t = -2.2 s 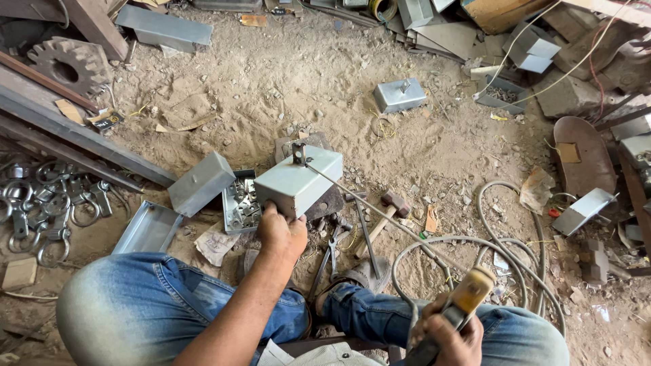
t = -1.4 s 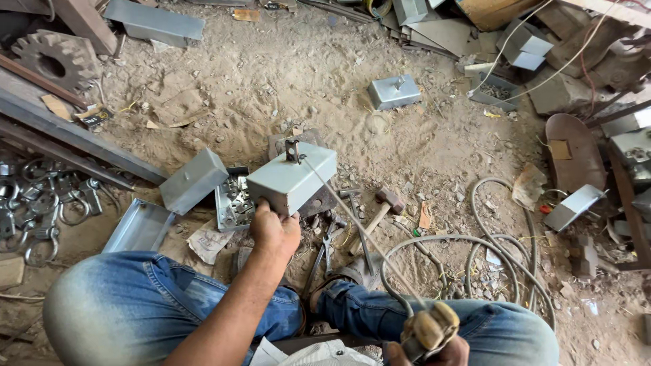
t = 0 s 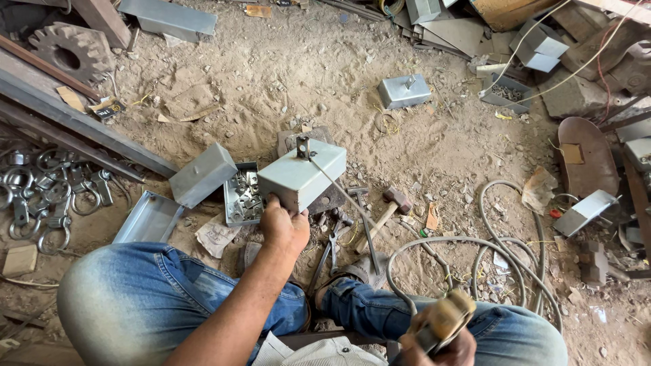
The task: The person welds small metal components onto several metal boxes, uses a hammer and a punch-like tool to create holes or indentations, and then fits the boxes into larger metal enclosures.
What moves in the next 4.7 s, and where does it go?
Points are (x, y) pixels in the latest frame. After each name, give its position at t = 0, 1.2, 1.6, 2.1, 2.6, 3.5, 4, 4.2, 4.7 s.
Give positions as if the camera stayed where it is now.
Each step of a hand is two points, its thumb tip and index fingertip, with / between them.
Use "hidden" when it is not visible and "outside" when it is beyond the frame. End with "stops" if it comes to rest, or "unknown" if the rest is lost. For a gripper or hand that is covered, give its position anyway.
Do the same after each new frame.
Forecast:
grey metal box with latch: (302, 174) (302, 174) (301, 176) (304, 176) (302, 176) (302, 177) (302, 177) (300, 184) (310, 155)
yellow and black welding electrode holder with rod: (440, 325) (433, 330) (438, 334) (430, 331) (428, 331) (428, 331) (455, 337) (458, 335) (453, 329)
left hand: (276, 196)/(286, 186) (280, 195)/(284, 185) (274, 192)/(283, 183) (274, 192)/(285, 183) (273, 193)/(285, 182) (272, 193)/(283, 182) (265, 195)/(278, 186) (254, 194)/(272, 189) (281, 161)/(288, 171)
right hand: (408, 339)/(427, 315) (396, 343)/(413, 329) (401, 338)/(418, 324) (395, 340)/(412, 325) (394, 345)/(413, 327) (391, 343)/(409, 328) (419, 333)/(438, 321) stops

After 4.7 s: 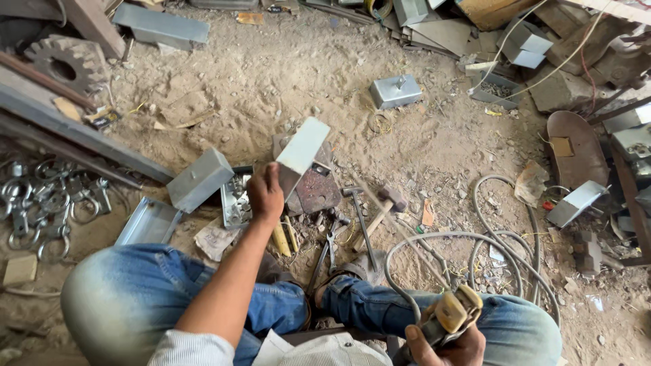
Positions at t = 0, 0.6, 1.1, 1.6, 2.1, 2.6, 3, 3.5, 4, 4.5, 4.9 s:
grey metal box with latch: (300, 156) (296, 155) (295, 156) (293, 156) (294, 155) (293, 155) (293, 154) (294, 156) (294, 155) (268, 153) (303, 166)
yellow and black welding electrode holder with rod: (446, 320) (419, 312) (420, 312) (419, 312) (419, 311) (418, 312) (428, 314) (428, 312) (432, 310) (444, 312) (449, 311)
left hand: (271, 163)/(279, 172) (266, 169)/(274, 171) (264, 166)/(271, 186) (265, 165)/(273, 171) (264, 165)/(270, 183) (265, 165)/(272, 173) (265, 164)/(268, 181) (264, 166)/(270, 183) (264, 165)/(273, 182) (215, 166)/(237, 159) (253, 158)/(272, 165)
right hand: (411, 329)/(428, 311) (390, 325)/(410, 295) (388, 323)/(408, 301) (389, 326)/(407, 299) (388, 321)/(406, 303) (385, 324)/(403, 308) (397, 322)/(414, 307) (397, 322)/(415, 303) (399, 321)/(416, 304) (411, 317)/(430, 303) (414, 315)/(434, 303)

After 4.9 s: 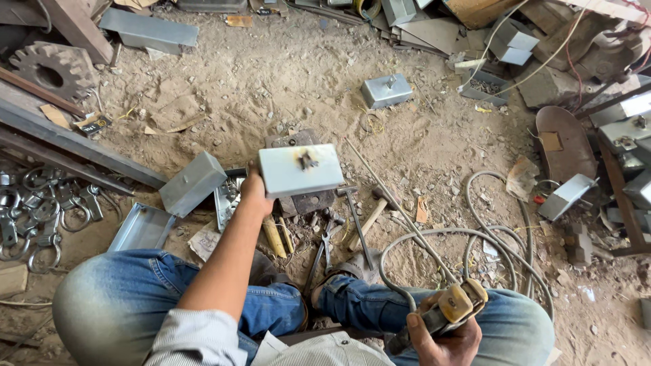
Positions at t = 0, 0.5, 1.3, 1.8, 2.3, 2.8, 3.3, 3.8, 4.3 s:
grey metal box with latch: (300, 170) (299, 169) (324, 153) (308, 158) (293, 165) (289, 162) (294, 160) (295, 162) (330, 137)
yellow and black welding electrode holder with rod: (448, 312) (450, 289) (437, 269) (441, 271) (438, 270) (431, 267) stops
left hand: (250, 162)/(269, 169) (263, 164)/(264, 173) (311, 140)/(307, 142) (268, 149)/(277, 149) (239, 168)/(255, 174) (253, 166)/(259, 173) (252, 168)/(259, 171) (259, 164)/(265, 167) (332, 140)/(332, 133)
right hand: (413, 317)/(432, 304) (430, 290)/(438, 278) (427, 264)/(431, 262) (429, 266)/(433, 264) (425, 265)/(431, 263) (422, 263)/(428, 263) stops

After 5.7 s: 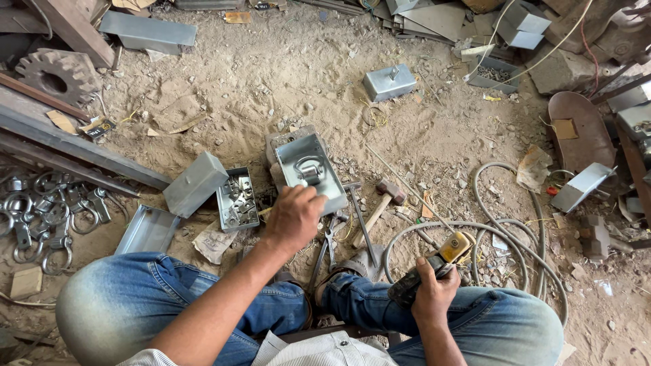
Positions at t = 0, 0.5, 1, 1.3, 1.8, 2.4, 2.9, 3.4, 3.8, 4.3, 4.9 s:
left hand: (320, 204)/(321, 200) (324, 202)/(319, 191) (299, 158)/(291, 134) (297, 157)/(293, 142) (298, 152)/(299, 140) (297, 153)/(295, 146) (317, 162)/(319, 151) (326, 197)/(328, 182) (330, 196)/(328, 187) (328, 193)/(325, 187) (330, 192)/(327, 194)

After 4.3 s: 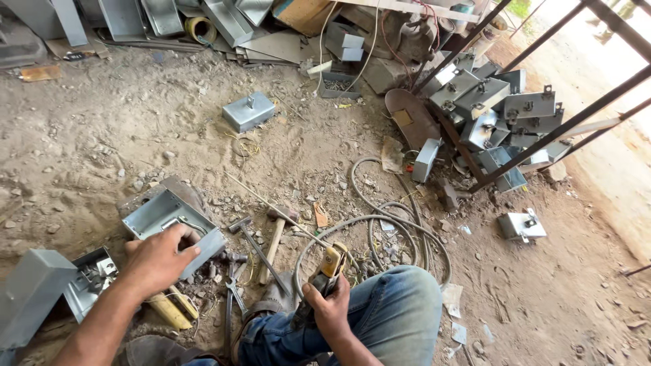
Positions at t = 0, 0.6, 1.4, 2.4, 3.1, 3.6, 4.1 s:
grey metal box with latch: (175, 230) (167, 230) (172, 237) (177, 236) (171, 249) (164, 245) (164, 214)
yellow and black welding electrode holder with rod: (322, 280) (282, 322) (282, 332) (284, 334) (287, 335) (317, 284) (323, 258)
left hand: (200, 250)/(196, 244) (201, 250)/(199, 252) (147, 204)/(143, 195) (146, 225)/(132, 216) (127, 257)/(132, 244) (114, 289)/(134, 256) (157, 256)/(142, 243)
right hand: (307, 285)/(316, 281) (313, 285)/(320, 276) (313, 286)/(320, 279) (313, 286)/(321, 279) (314, 287)/(321, 279) (343, 241)/(342, 243) (337, 231)/(332, 236)

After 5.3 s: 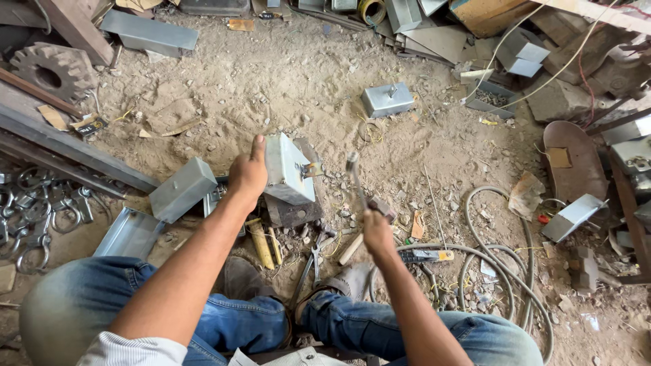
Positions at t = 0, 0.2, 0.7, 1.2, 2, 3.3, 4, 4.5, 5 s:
grey metal box with latch: (288, 170) (285, 174) (293, 166) (280, 178) (283, 175) (302, 187) (296, 183) stops
T-shaped steel hammer with tubular head: (359, 190) (420, 150) (353, 209) (346, 212) (389, 182) (353, 235) stops
left hand: (257, 137)/(262, 172) (260, 137)/(265, 174) (267, 139)/(277, 173) (283, 150)/(275, 183) (255, 149)/(270, 175) (242, 196)/(256, 203) (232, 191)/(238, 194) (244, 205)/(241, 193) (234, 191)/(228, 184)
right hand: (368, 213)/(361, 224) (427, 202)/(406, 225) (366, 247)/(360, 269) (362, 252)/(354, 272) (397, 241)/(384, 264) (368, 264)/(377, 258) (511, 333)/(590, 283) (397, 257)/(400, 247) (436, 238)/(433, 250)

